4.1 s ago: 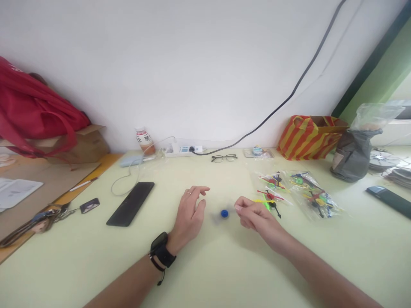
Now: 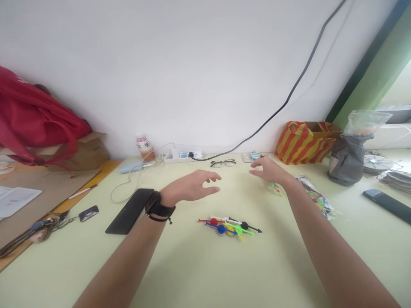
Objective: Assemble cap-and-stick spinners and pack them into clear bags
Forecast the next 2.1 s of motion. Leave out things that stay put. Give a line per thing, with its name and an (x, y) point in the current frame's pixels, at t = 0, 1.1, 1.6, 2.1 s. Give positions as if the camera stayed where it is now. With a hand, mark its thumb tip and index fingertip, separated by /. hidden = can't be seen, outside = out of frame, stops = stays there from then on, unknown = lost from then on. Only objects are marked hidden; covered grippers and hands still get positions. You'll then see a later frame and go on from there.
small empty clear plastic bag: (260, 177) (231, 176) (218, 179) (219, 176)
left hand: (222, 189)/(222, 182) (222, 178)/(222, 177) (212, 167)/(210, 174) (215, 170)/(210, 168)
right hand: (252, 171)/(252, 169) (238, 152)/(233, 151) (240, 180)/(243, 183) (222, 188)/(226, 189)

